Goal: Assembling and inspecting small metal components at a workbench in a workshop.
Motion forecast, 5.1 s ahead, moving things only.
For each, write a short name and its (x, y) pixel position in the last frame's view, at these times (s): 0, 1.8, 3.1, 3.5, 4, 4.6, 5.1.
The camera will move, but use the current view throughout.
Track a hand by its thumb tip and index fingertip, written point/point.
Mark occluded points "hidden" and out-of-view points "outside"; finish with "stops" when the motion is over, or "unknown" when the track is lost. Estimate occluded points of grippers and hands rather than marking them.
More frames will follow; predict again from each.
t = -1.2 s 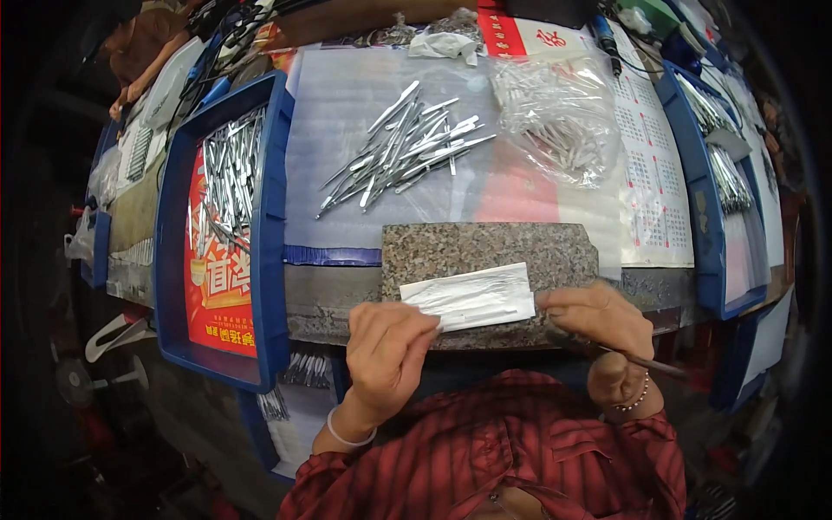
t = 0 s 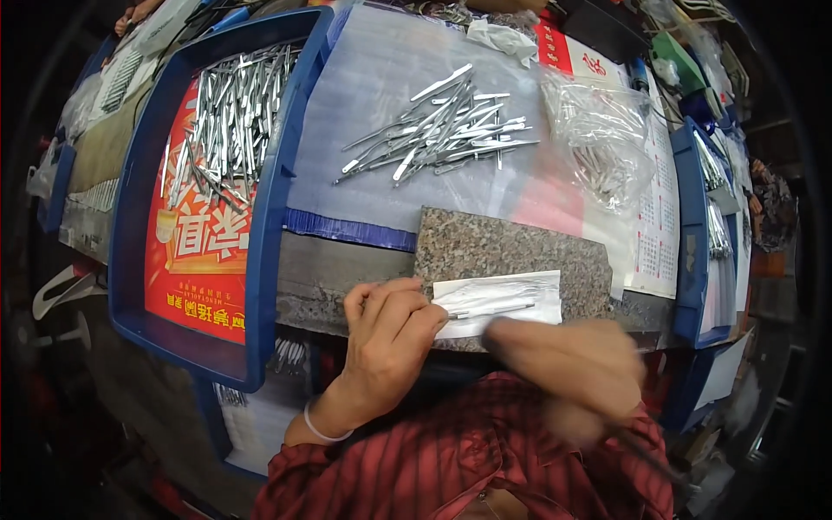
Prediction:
dark-handled screwdriver: (585, 403) (572, 347) (544, 398) (551, 399) (556, 400) (618, 346) (606, 346)
slim silver metal piece: (478, 313) (456, 314) (222, 381) hidden hidden hidden hidden
slim silver metal piece: hidden hidden hidden hidden hidden (575, 345) (536, 368)
left hand: (432, 327)/(439, 313) (434, 326)/(443, 309) (217, 391)/(216, 388) (321, 363)/(324, 356) (407, 95)/(397, 93) (547, 364)/(542, 351) (531, 364)/(541, 347)
right hand: (492, 365)/(503, 337) (529, 344)/(512, 316) (496, 405)/(496, 401) (470, 444)/(470, 430) (529, 410)/(526, 406) (565, 363)/(565, 350) (578, 335)/(581, 317)

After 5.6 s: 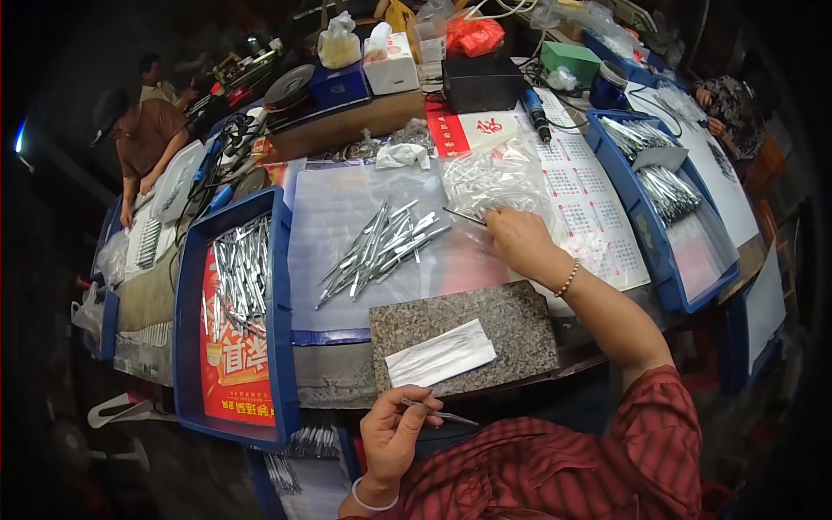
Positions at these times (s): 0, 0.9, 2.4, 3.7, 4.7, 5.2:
dark-handled screwdriver: (482, 224) (547, 368) (531, 442) (508, 444) (544, 360) (512, 353)
slim silver metal piece: (439, 413) (495, 420) (470, 408) (450, 409) (436, 372) (445, 369)
small white plastic strip: hidden (514, 402) (473, 407) (452, 405) hidden hidden
left hand: (421, 407)/(421, 389) (476, 385)/(490, 383) (445, 393)/(465, 392) (436, 397)/(443, 391) (426, 386)/(421, 379) (425, 387)/(427, 374)
right hand: (497, 235)/(496, 229) (513, 398)/(494, 384) (494, 429)/(484, 410) (481, 420)/(465, 410) (511, 368)/(500, 347) (466, 364)/(465, 347)

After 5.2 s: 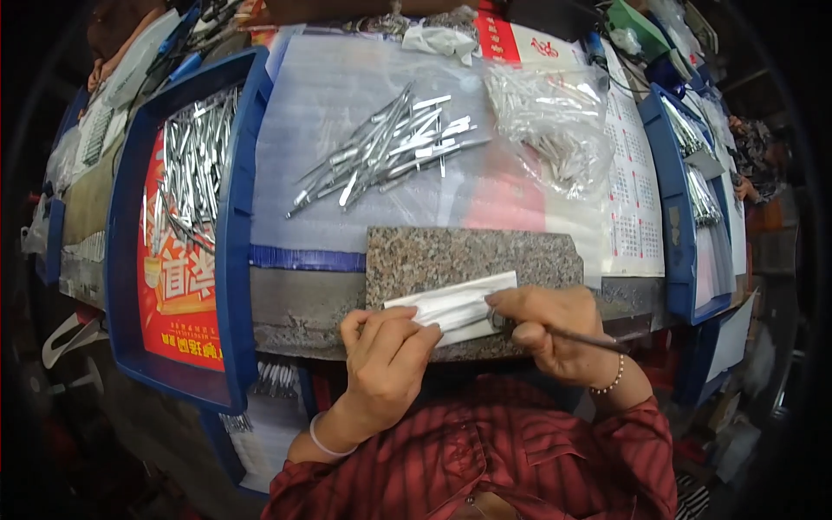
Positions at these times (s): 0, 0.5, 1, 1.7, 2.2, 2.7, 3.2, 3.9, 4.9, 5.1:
dark-handled screwdriver: (562, 333) (519, 344) (480, 369) (603, 360) (578, 351) (560, 345) (595, 364) (573, 369) (604, 371) (584, 367)
slim silver metal piece: (458, 325) (447, 332) (417, 333) (440, 332) (436, 338) (481, 361) (495, 400) (476, 388) (512, 393) (520, 393)
small white plastic strip: hidden hidden hidden hidden hidden hidden (511, 393) (488, 384) hidden hidden
left hand: (426, 343)/(436, 329) (429, 346)/(434, 331) (402, 350)/(406, 329) (398, 349)/(405, 338) (368, 336)/(364, 326) (392, 373)/(398, 363) (446, 413)/(452, 413) (431, 397)/(440, 385) (483, 385)/(482, 373) (480, 398)/(482, 390)
right hand: (501, 333)/(501, 309) (479, 353)/(480, 331) (413, 369)/(441, 348) (587, 349)/(544, 315) (552, 335)/(521, 318) (552, 368)/(520, 358) (543, 378)/(538, 370) (523, 381)/(519, 371) (586, 399)/(578, 390) (563, 393)/(555, 385)

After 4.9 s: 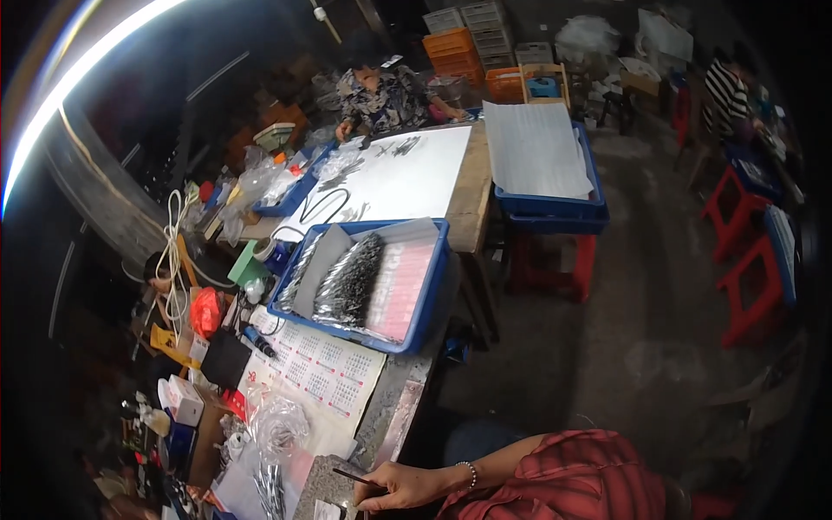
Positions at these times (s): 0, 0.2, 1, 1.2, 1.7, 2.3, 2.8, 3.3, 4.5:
dark-handled screwdriver: (369, 484) (367, 491) (299, 506) outside outside outside outside outside (396, 508)
left hand: outside outside outside outside outside outside outside outside (261, 508)/(260, 510)
right hand: (362, 509)/(362, 508) (361, 515)/(361, 515) (286, 506)/(308, 510) outside outside outside outside outside outside

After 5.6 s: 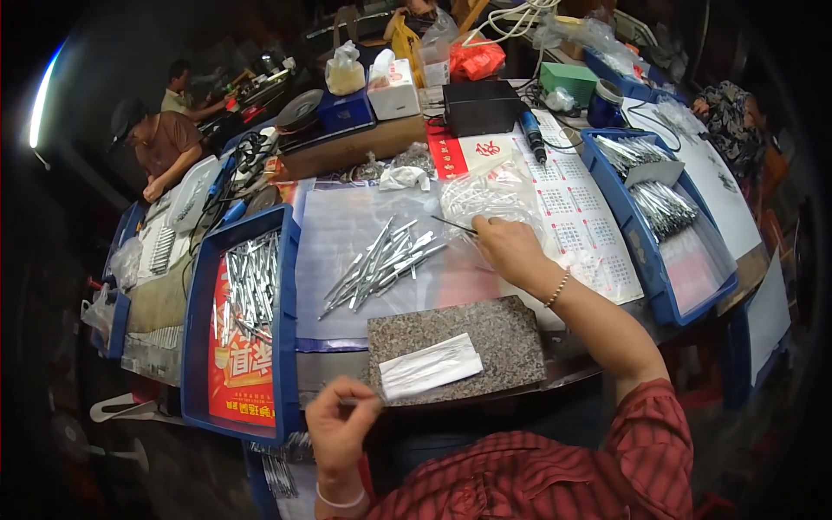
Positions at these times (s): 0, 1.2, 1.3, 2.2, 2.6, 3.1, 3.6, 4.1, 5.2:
dark-handled screwdriver: (471, 231) (564, 366) (567, 367) (519, 438) (494, 450) (505, 450) (503, 372) (497, 382) (460, 356)
slim silver metal piece: (351, 402) (475, 407) (476, 410) (467, 419) (458, 417) (461, 421) (430, 373) (428, 372) (419, 376)
small white plastic strip: hidden (495, 389) (499, 391) (468, 412) (457, 411) (465, 420) hidden hidden hidden
left hand: (376, 398)/(369, 393) (459, 394)/(461, 381) (458, 393)/(462, 382) (443, 401)/(460, 386) (442, 401)/(456, 393) (447, 418)/(452, 410) (409, 385)/(404, 378) (411, 388)/(408, 377) (395, 393)/(393, 380)
right hand: (482, 243)/(485, 234) (529, 395)/(522, 382) (528, 398)/(519, 382) (496, 435)/(480, 416) (480, 439)/(465, 418) (487, 432)/(475, 419) (481, 380)/(466, 353) (451, 382)/(443, 357) (439, 353)/(438, 347)

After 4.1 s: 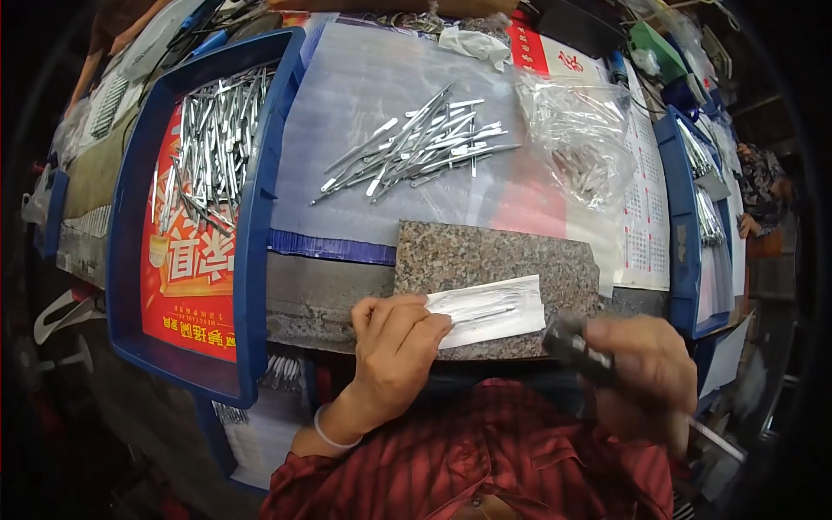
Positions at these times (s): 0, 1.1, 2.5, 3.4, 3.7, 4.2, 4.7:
dark-handled screwdriver: (640, 394) (601, 346) (544, 377) (447, 403) (441, 410) (426, 419) (489, 398)
slim silver metal piece: (473, 317) (460, 320) (447, 404) (221, 407) (219, 392) hidden hidden
left hand: (441, 332)/(448, 321) (416, 335)/(424, 322) (400, 416)/(407, 405) (225, 414)/(225, 413) (220, 402)/(216, 402) (282, 411)/(280, 404) (335, 152)/(323, 151)
right hand: (556, 367)/(562, 334) (592, 343)/(537, 307) (496, 397)/(489, 387) (427, 415)/(424, 407) (424, 423)/(423, 414) (423, 433)/(425, 421) (481, 413)/(479, 403)

